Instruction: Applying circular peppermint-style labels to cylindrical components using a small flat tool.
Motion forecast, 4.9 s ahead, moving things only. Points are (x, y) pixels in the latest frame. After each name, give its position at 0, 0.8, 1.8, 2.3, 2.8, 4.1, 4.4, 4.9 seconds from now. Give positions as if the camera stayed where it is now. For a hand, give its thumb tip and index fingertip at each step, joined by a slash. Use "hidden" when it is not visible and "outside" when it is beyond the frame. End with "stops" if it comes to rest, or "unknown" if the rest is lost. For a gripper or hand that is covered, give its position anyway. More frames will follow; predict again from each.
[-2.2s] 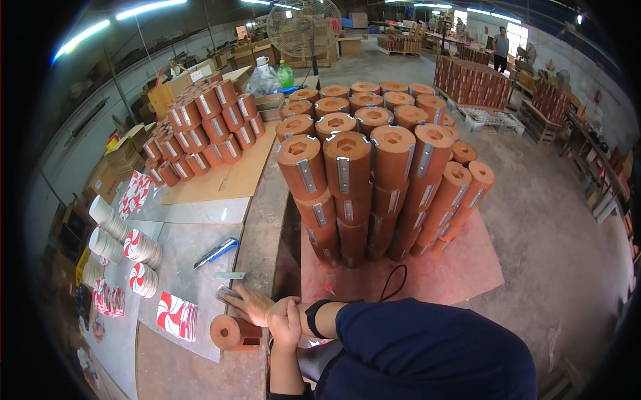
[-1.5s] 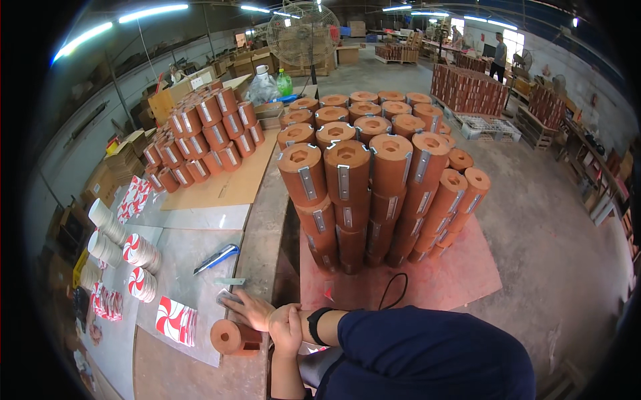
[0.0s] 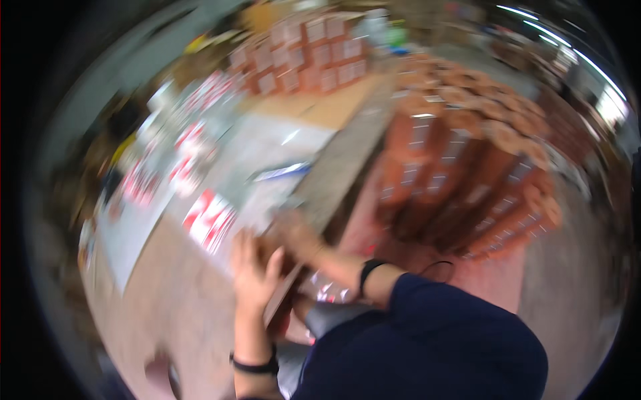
small gray sandpaper piece: (274, 215) (274, 215) (274, 215) (274, 215) (274, 215) (278, 205) (287, 213) (264, 203)
left hand: (279, 254)/(252, 230) (277, 256)/(257, 227) outside outside outside outside/(485, 381) outside (252, 319)/(266, 298)
right hand: (282, 232)/(275, 210) (274, 235)/(267, 213) (276, 235)/(268, 215) (284, 231)/(276, 212) (288, 228)/(277, 211) (283, 221)/(283, 202) (289, 229)/(293, 209) (268, 217)/(270, 196)

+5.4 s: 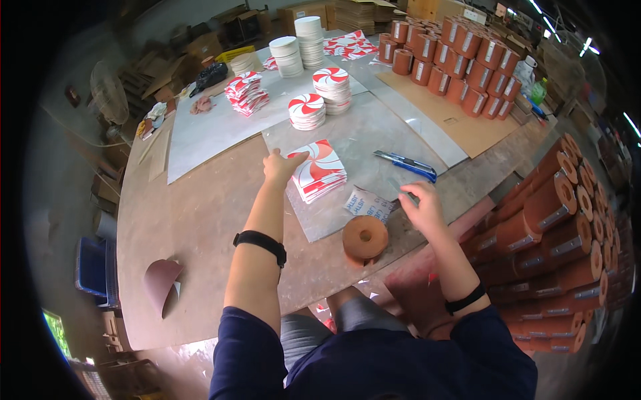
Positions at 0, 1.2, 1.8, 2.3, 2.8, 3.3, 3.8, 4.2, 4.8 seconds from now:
flat metal blade: (398, 188) (417, 188) (429, 190) (440, 187) (443, 211) (416, 256) (401, 261) (366, 320) (326, 332)
red and white peppermint label: (314, 163) (294, 164) (280, 154) (239, 176) (298, 267) (258, 328) (285, 326) (319, 320) (320, 322)
left hand: (304, 157)/(276, 152) (257, 154)/(257, 157) (245, 142)/(251, 145) (226, 177)/(234, 171) (274, 270)/(275, 251) (256, 307)/(259, 284) (286, 297)/(290, 281) (304, 299)/(310, 289) (301, 304)/(304, 302)
right hand: (398, 198)/(400, 190) (413, 200)/(414, 205) (421, 200)/(419, 205) (430, 195)/(429, 198) (436, 223)/(435, 223) (412, 265)/(413, 253) (398, 268)/(399, 256) (376, 305)/(373, 306) (353, 325)/(341, 322)

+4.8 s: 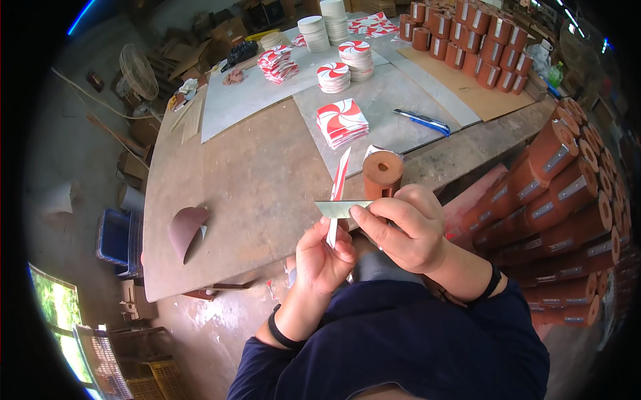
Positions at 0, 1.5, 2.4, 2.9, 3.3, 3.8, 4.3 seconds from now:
flat metal blade: (343, 209) (354, 193) (356, 191) (359, 197) (358, 196) (342, 199) (347, 199)
red and white peppermint label: (339, 194) (336, 200) (337, 205) (340, 207) (339, 206) (335, 207) (333, 207)
left hand: (322, 219)/(325, 216) (324, 221)/(334, 208) (325, 226)/(341, 198) (324, 220)/(339, 200) (328, 220)/(339, 201) (316, 217)/(327, 209) (316, 218)/(329, 207)
right hand: (369, 226)/(358, 211) (384, 214)/(367, 196) (391, 202)/(375, 189) (390, 210)/(378, 201) (389, 208)/(376, 197) (371, 219)/(361, 200) (374, 216)/(366, 202)

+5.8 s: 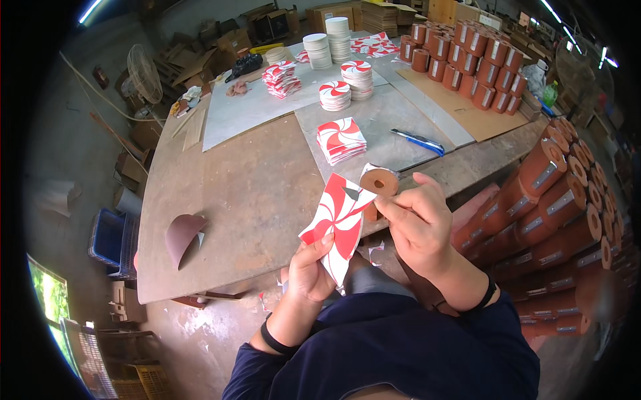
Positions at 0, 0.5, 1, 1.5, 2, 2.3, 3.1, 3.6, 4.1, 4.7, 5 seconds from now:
flat metal blade: (360, 196) (402, 194) (372, 228) (358, 209) (356, 217) (348, 229) (346, 228) (351, 219) (353, 215) (352, 220) (356, 215)
red and white peppermint label: (337, 224) (341, 248) (335, 233) (335, 219) (338, 214) (337, 217) (335, 214) (335, 215) (333, 212) stops
left hand: (325, 231)/(336, 221) (328, 260)/(339, 221) (328, 226)/(320, 205) (338, 238)/(328, 214) (320, 231)/(328, 218) (319, 233)/(327, 219) stops
right hand: (393, 210)/(377, 200) (408, 205)/(403, 188) (375, 228)/(366, 223) (358, 202)/(353, 203) (376, 227)/(372, 218) (368, 236)/(360, 231) (362, 236)/(357, 235) (369, 227)/(365, 222) (369, 224)/(363, 222) (370, 231)/(364, 224) (374, 223)/(366, 219)

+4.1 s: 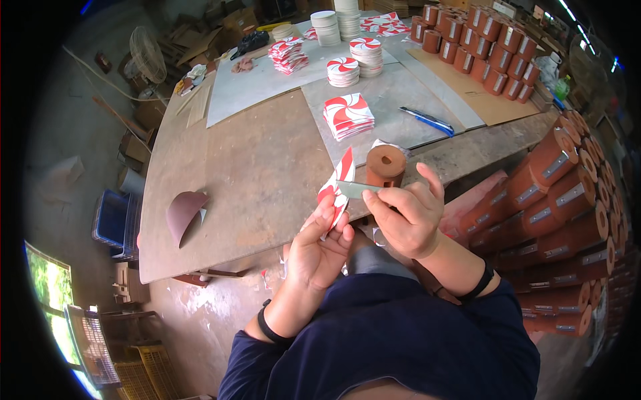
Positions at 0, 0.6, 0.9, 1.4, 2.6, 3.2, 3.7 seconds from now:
flat metal blade: (358, 190) (356, 196) (361, 190) (366, 187) (370, 185) (369, 187) (412, 165)
red and white peppermint label: (338, 187) (336, 185) (336, 185) (338, 186) (338, 193) (341, 204) (341, 212)
left hand: (323, 211)/(329, 195) (321, 211)/(327, 194) (323, 213)/(328, 194) (324, 218)/(329, 196) (324, 228)/(326, 207) (323, 242)/(327, 222) (318, 248)/(321, 212)
right hand: (374, 201)/(368, 197) (376, 208)/(369, 200) (379, 199)/(372, 194) (387, 197)/(378, 190) (392, 197)/(383, 189) (398, 197)/(389, 192) (417, 182)/(422, 178)

